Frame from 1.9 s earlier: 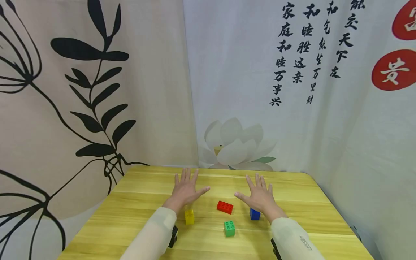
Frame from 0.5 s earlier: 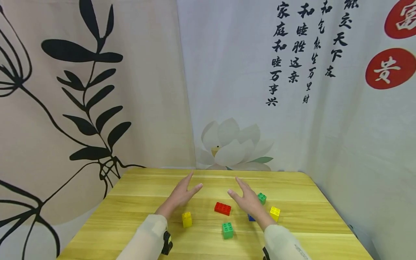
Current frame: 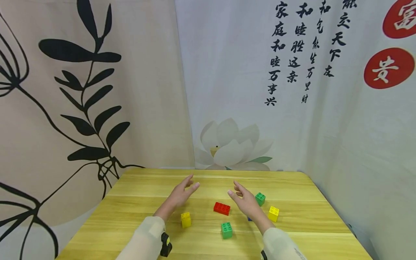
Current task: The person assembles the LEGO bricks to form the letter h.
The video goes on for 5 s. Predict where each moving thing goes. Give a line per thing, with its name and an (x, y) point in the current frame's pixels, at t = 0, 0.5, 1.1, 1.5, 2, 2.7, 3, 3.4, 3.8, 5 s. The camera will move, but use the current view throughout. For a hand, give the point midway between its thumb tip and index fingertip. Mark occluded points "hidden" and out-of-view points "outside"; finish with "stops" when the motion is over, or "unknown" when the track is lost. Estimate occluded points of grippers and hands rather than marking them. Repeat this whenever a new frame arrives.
yellow square brick: (186, 220) (186, 220) (186, 220) (186, 220) (186, 220) (186, 220) (186, 220) (186, 220) (186, 220) (200, 222)
green square brick: (226, 230) (226, 230) (226, 230) (226, 230) (226, 230) (226, 230) (226, 230) (226, 230) (225, 230) (222, 222)
left hand: (192, 178) (191, 182) (189, 192) (186, 197) (182, 205) (181, 213) (180, 217) (181, 218) (181, 218) (195, 220)
right hand: (227, 186) (226, 193) (222, 205) (223, 210) (225, 217) (224, 225) (224, 226) (223, 227) (222, 227) (219, 219)

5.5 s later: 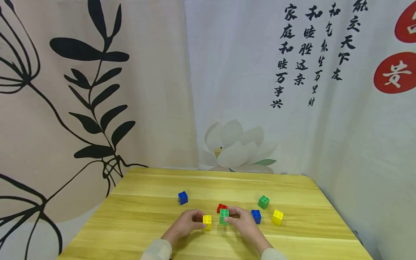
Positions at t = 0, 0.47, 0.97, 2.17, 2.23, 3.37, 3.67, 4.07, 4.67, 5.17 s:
green square brick: (224, 217) (215, 213) (208, 213) stops
left hand: (202, 221) (203, 222) (203, 221) (203, 222) (203, 222) (203, 222) (201, 220) (195, 215) (192, 195) (197, 186)
right hand: (220, 213) (212, 210) (205, 210) (205, 213) (204, 213) (205, 214) (208, 214) (212, 211) (219, 203) (232, 191)

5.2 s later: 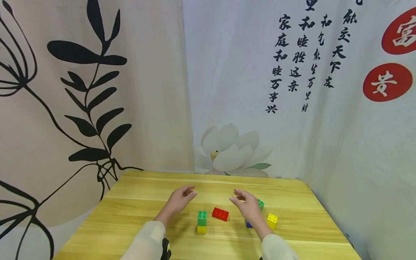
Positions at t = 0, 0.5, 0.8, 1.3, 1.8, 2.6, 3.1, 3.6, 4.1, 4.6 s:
left hand: (192, 189) (203, 180) (211, 178) (228, 184) (238, 198) (245, 213) (246, 215) (246, 216) (246, 218) (246, 222)
right hand: (228, 194) (243, 188) (250, 188) (262, 193) (269, 200) (272, 213) (271, 216) (271, 217) (270, 217) (268, 214)

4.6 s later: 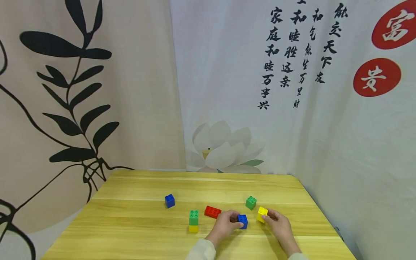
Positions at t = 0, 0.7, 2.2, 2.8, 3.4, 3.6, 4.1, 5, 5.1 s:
blue square brick: (242, 222) (240, 224) (236, 229) (237, 230) stops
yellow square brick: (262, 214) (255, 211) (239, 218) (237, 219) stops
left hand: (238, 220) (236, 223) (232, 225) stops
right hand: (261, 211) (253, 207) (236, 214) (234, 216) stops

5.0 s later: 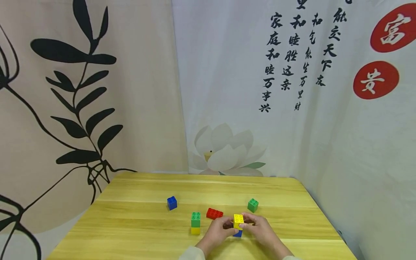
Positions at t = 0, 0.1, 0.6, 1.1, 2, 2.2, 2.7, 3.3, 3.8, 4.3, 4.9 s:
left hand: (234, 225) (234, 225) (235, 227) (232, 223) (229, 203) (226, 200) (217, 192) (201, 190) (194, 196) (190, 201) (189, 205)
right hand: (235, 219) (235, 219) (236, 219) (236, 219) (237, 215) (237, 213) (236, 208) (231, 200) (221, 197) (212, 199) (210, 208)

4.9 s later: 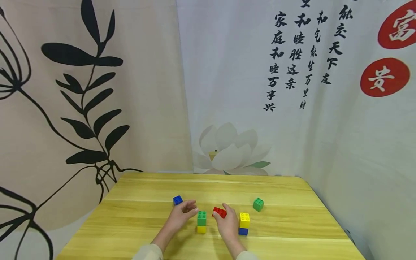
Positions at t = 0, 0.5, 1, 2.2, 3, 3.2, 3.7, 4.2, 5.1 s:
red rectangular brick: (220, 212) (219, 212) (218, 213) (215, 214) (216, 213) (217, 213) (215, 209) (213, 204) (216, 195)
left hand: (195, 204) (193, 207) (194, 207) (193, 208) (194, 210) (195, 211) (197, 213) (197, 214) (200, 216)
right hand: (215, 207) (217, 207) (217, 209) (215, 215) (216, 215) (215, 215) (213, 212) (212, 206) (216, 197)

